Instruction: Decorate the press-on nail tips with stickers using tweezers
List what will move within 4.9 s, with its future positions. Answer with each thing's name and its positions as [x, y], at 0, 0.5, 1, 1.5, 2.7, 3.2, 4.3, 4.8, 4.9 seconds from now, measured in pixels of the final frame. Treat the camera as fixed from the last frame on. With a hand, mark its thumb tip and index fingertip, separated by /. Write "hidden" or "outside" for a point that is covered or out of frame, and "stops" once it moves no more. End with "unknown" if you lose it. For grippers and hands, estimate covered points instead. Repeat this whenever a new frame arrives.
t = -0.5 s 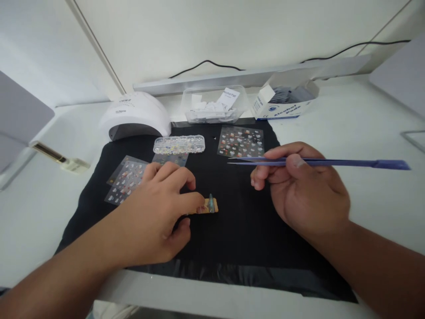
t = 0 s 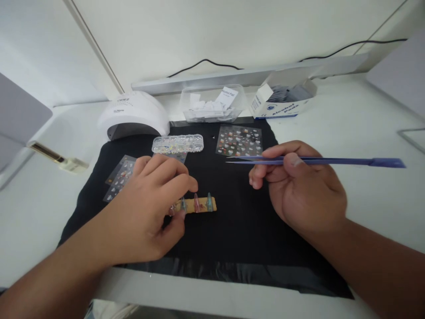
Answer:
purple tweezers: [315, 161] [294, 202] [301, 157] [346, 154] hidden [203, 193] [202, 197] [195, 202] [196, 204]
clear sticker sheet with yellow and colorful doodles: [173, 155] [173, 155] [173, 155] [172, 156] [146, 161] [157, 167] stops
left hand: [174, 205]/[195, 195] [152, 177]/[145, 170] [156, 165]/[155, 141] [173, 164]/[172, 152] [148, 187]/[141, 181] [159, 202]/[152, 178] [155, 198]/[151, 180] [158, 200]/[149, 183] [157, 197]/[150, 185]
right hand: [278, 146]/[266, 156] [254, 183]/[239, 173] [262, 149]/[251, 145] [282, 143]/[273, 138] [211, 214]/[172, 195] [211, 207]/[177, 188] [212, 209]/[175, 193] [205, 218]/[164, 200] [206, 216]/[166, 199]

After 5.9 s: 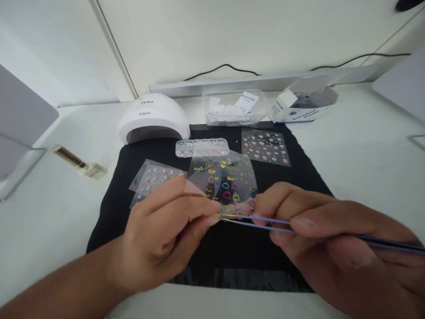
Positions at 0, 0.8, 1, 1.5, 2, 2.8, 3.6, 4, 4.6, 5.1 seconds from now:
purple tweezers: [335, 236] [333, 234] hidden hidden [339, 251] [331, 236] [318, 218] [318, 219] [321, 218] [329, 226]
clear sticker sheet with yellow and colorful doodles: [221, 183] [221, 183] [220, 183] [223, 193] [223, 190] [222, 189] [220, 187] [220, 187] [220, 185] [191, 160]
left hand: [210, 214]/[230, 214] [209, 214]/[224, 216] [212, 214]/[223, 216] [216, 219]/[223, 222] [211, 225]/[224, 231] [209, 229]/[224, 231] [210, 227]/[229, 229] [211, 228]/[231, 233] [210, 222]/[228, 226] [190, 179]/[191, 175]
right hand: [350, 252]/[301, 233] [343, 247]/[299, 234] unknown

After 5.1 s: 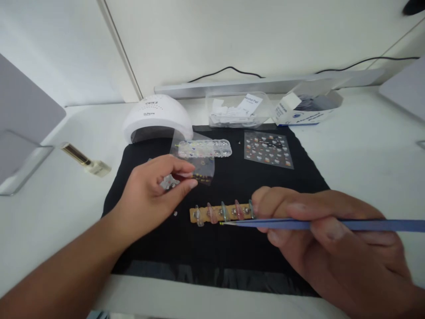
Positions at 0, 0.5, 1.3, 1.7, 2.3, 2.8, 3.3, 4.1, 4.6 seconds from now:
purple tweezers: [329, 225] [311, 222] [258, 199] [252, 196] [248, 193] stops
clear sticker sheet with yellow and colorful doodles: [194, 159] [186, 162] stops
left hand: [193, 178]/[193, 174] [169, 189]/[175, 172] [199, 219]/[196, 211] [196, 218]/[199, 210] stops
right hand: [313, 215]/[292, 209] [257, 211]/[242, 211] [237, 199]/[226, 206] [233, 195]/[223, 202] [232, 194]/[222, 199] [231, 194]/[221, 199] [234, 195]/[224, 198] [231, 191]/[223, 197] [233, 192]/[224, 196]

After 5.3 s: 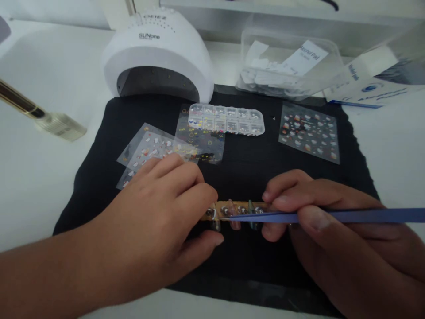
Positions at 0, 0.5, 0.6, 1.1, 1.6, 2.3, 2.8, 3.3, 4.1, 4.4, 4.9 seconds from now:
purple tweezers: [341, 216] [364, 224] [372, 225] [386, 219] hidden hidden hidden hidden hidden hidden hidden
clear sticker sheet with yellow and colorful doodles: [201, 137] [201, 137] [201, 137] [201, 137] [201, 137] [201, 137] [212, 148] [265, 130] hidden hidden hidden
left hand: [212, 217]/[212, 210] [210, 224]/[215, 212] [210, 225]/[216, 214] [199, 240]/[215, 243] [198, 237]/[234, 232] [181, 152]/[181, 127] [196, 155]/[190, 123] [224, 135]/[216, 126] unknown
right hand: [293, 201]/[286, 211] [294, 203]/[281, 212] [300, 206]/[285, 209] [330, 188]/[322, 196] [367, 170]/[381, 194] unknown

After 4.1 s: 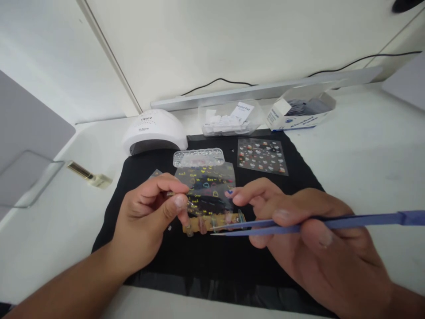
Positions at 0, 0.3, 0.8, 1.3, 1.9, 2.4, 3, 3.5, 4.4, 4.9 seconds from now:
purple tweezers: [319, 224] [304, 226] [299, 237] [286, 241] [291, 249] [292, 250] [293, 252] [290, 246] [281, 242] [277, 225]
clear sticker sheet with yellow and colorful doodles: [207, 194] [209, 192] [212, 186] [214, 195] [214, 202] [216, 203] [216, 204] [216, 204] [215, 202] [212, 200]
left hand: [187, 195]/[189, 190] [193, 210]/[195, 194] [206, 222]/[213, 209] [207, 227]/[213, 218] [209, 234]/[212, 230] [209, 241]/[215, 232] [209, 237]/[212, 230] [207, 239]/[210, 232] [210, 239]/[208, 232] [210, 240]/[210, 226]
right hand: [310, 223]/[282, 228] [304, 218]/[275, 225] [305, 242]/[277, 238] [315, 259]/[273, 249] [320, 297]/[289, 246] [326, 285]/[281, 253] [332, 285]/[276, 255] [308, 277]/[270, 242] [298, 254]/[269, 242] [282, 224]/[266, 222]

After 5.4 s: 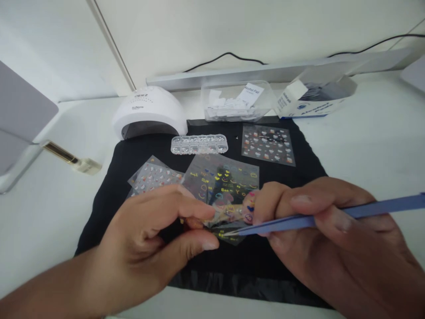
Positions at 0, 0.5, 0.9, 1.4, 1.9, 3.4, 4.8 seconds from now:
purple tweezers: [325, 217] [320, 183] [277, 173] [261, 169] [259, 169] [261, 170] [295, 186]
clear sticker sheet with yellow and colorful doodles: [220, 191] [177, 161] [185, 165] stops
left hand: [218, 237]/[220, 224] [181, 170]/[176, 157] [190, 199]/[189, 180] [215, 221]/[213, 209] [213, 221]/[215, 208] [204, 224]/[200, 231] [198, 221]/[205, 224]
right hand: [317, 213]/[302, 209] [289, 182]/[268, 188] [247, 175]/[243, 183] [237, 172]/[238, 179] [235, 172]/[236, 179] [241, 171]/[237, 179] [267, 179]/[260, 185]

